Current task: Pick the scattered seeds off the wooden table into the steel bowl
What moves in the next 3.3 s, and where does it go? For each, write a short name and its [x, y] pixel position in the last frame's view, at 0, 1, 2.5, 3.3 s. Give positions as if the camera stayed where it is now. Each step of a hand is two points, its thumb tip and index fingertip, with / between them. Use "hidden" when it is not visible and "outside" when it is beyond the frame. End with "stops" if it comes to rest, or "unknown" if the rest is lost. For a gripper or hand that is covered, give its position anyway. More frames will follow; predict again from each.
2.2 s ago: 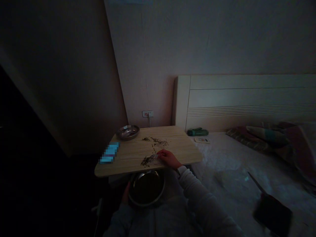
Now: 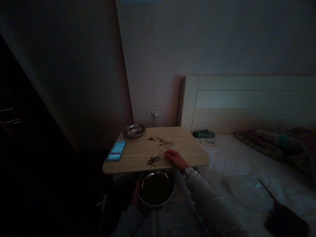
clear plastic spoon: [160, 157] [159, 158] [156, 159] [167, 155]
left hand: [142, 181]/[146, 177] [144, 198]/[146, 192] [142, 189]/[146, 183] [148, 187]/[150, 185]
right hand: [166, 156]/[164, 154] [164, 157]/[162, 156] [161, 161]/[158, 160] [173, 154]/[170, 152]

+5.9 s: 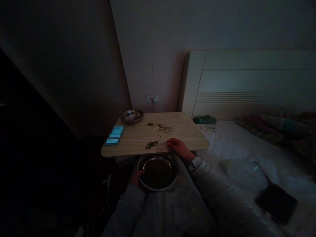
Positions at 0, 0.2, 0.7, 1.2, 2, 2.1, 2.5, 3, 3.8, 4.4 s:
clear plastic spoon: [163, 145] [163, 143] [166, 141] [164, 141] [162, 144] [162, 144] [159, 144] [156, 139] [157, 144] [156, 141]
right hand: [169, 145]/[166, 143] [169, 143]/[166, 141] [172, 141]/[169, 139] [170, 141]/[167, 138] [168, 143]/[165, 141] [168, 143]/[165, 142] [164, 144]/[162, 143] [162, 139]/[160, 138] stops

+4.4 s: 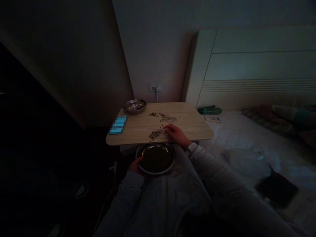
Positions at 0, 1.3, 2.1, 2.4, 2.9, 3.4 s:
clear plastic spoon: [160, 130] [158, 134] [157, 133] [157, 133] [156, 135] [155, 136]

